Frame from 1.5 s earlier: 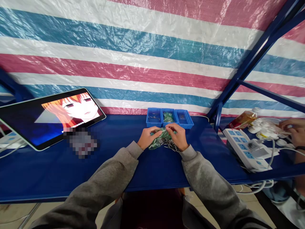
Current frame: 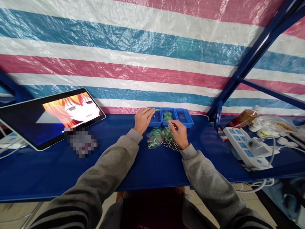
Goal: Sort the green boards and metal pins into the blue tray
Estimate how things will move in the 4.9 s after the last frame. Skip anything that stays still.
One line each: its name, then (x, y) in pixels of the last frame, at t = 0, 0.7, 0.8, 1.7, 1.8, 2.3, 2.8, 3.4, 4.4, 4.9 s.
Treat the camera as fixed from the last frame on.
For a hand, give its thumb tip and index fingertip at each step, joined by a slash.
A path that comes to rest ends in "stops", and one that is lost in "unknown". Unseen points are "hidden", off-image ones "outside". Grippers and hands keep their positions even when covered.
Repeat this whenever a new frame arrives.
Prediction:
small clear bag with green board: (168, 128) (164, 129) (166, 122) hidden hidden hidden hidden hidden hidden hidden
small metal pin: hidden hidden hidden hidden hidden hidden hidden (170, 124) (163, 129) (162, 127)
left hand: (155, 113)/(156, 111) (154, 120)/(155, 122) (153, 122)/(154, 125) (161, 144)/(162, 134) (161, 143)/(162, 134) (161, 140)/(161, 135) (160, 138)/(161, 135) (159, 124)/(161, 123) (162, 131)/(162, 131) (160, 128)/(160, 127)
right hand: (170, 123)/(167, 124) (167, 127)/(170, 132) (170, 123)/(171, 126) (175, 142)/(177, 142) (174, 142)/(176, 142) (174, 142)/(176, 143) (175, 138)/(176, 139) (170, 125)/(171, 125) (167, 125)/(168, 126) (166, 126)/(166, 127)

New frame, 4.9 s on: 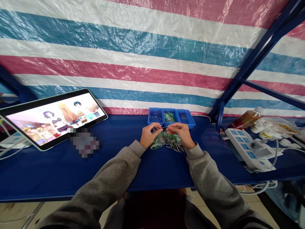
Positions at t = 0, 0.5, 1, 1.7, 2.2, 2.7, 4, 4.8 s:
left hand: (163, 129)/(162, 128) (161, 127)/(161, 129) (161, 127)/(161, 131) (161, 127)/(161, 127) (162, 128)/(163, 126) (162, 128)/(162, 126) (157, 128)/(157, 130) (163, 138)/(162, 139)
right hand: (168, 127)/(169, 128) (166, 129)/(167, 129) (165, 130)/(166, 130) (166, 126)/(166, 133) (167, 127)/(167, 129) (165, 130)/(166, 133) (169, 127)/(169, 132) (171, 145)/(171, 144)

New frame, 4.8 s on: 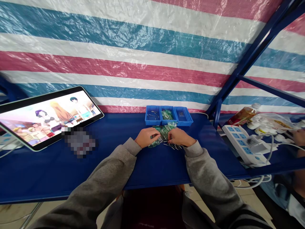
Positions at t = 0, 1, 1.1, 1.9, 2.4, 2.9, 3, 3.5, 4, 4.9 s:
left hand: (161, 135)/(160, 136) (157, 128)/(159, 127) (156, 127)/(158, 126) (157, 128)/(157, 129) (158, 128)/(157, 128) (157, 127)/(157, 130) (157, 127)/(157, 128) (159, 126)/(158, 125) (158, 126)/(159, 127) (160, 129)/(159, 127)
right hand: (169, 142)/(169, 142) (167, 130)/(166, 130) (166, 129)/(165, 129) (162, 128)/(163, 127) (164, 125)/(165, 129) (163, 127)/(164, 128) (163, 126)/(164, 128) (163, 125)/(163, 129) (166, 123)/(165, 125) (163, 126)/(164, 131)

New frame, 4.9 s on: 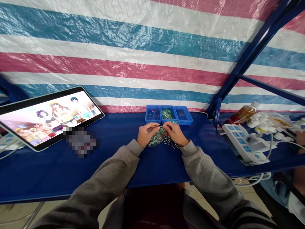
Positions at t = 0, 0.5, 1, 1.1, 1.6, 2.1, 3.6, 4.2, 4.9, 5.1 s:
pile of bagged green boards: (158, 137) (158, 137) (158, 137) (158, 137) (158, 137) (158, 137) (165, 133) stops
left hand: (160, 128)/(159, 126) (159, 127)/(158, 128) (158, 127)/(159, 127) (160, 129)/(161, 128) (160, 127)/(159, 131) (155, 115)/(156, 110) (167, 145)/(163, 128) (166, 143)/(163, 127) (159, 134)/(161, 133) (159, 133)/(162, 133)
right hand: (163, 125)/(164, 130) (161, 127)/(162, 131) (166, 121)/(164, 123) (167, 121)/(164, 123) (162, 126)/(163, 132) (167, 130)/(166, 126) unknown

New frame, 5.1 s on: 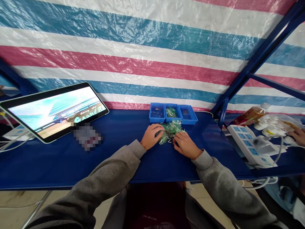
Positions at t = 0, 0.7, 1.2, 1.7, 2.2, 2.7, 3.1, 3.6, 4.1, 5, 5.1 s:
pile of bagged green boards: (170, 130) (165, 135) stops
left hand: (163, 132)/(165, 131) (165, 121)/(165, 121) (164, 119)/(162, 120) (164, 121)/(163, 121) (162, 119)/(162, 120) (165, 123)/(163, 121) (163, 121)/(162, 120) (162, 120)/(161, 124) (164, 121)/(163, 122) (164, 122)/(165, 120) (163, 121)/(163, 119)
right hand: (174, 143)/(175, 145) (168, 120)/(169, 122) (168, 117)/(170, 124) (168, 120)/(167, 124) (170, 119)/(167, 121) (168, 120)/(166, 121) (165, 123)/(165, 125) (166, 123)/(165, 124) (167, 121)/(167, 124) (168, 121)/(166, 122) (164, 126)/(165, 126)

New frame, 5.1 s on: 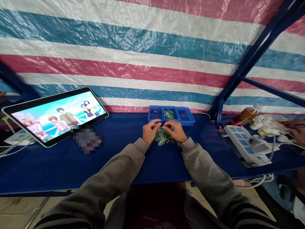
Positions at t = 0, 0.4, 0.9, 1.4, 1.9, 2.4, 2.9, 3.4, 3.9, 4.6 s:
small metal pin: (162, 125) (163, 123) (163, 123) (163, 122) (162, 126) (157, 113) hidden hidden hidden hidden
left hand: (161, 123)/(162, 121) (163, 124)/(162, 123) (162, 123)/(162, 125) (162, 123)/(164, 122) (161, 123)/(161, 120) (156, 111)/(155, 118) (162, 130)/(162, 127) (164, 135)/(165, 131) (164, 126)/(163, 126) (165, 122)/(163, 113)
right hand: (163, 127)/(163, 128) (165, 123)/(165, 127) (165, 123)/(165, 128) (168, 120)/(166, 124) (162, 127)/(163, 129) (167, 121)/(166, 125) (170, 127)/(168, 125) (171, 127)/(168, 128) (170, 122)/(170, 123) (173, 124)/(168, 122)

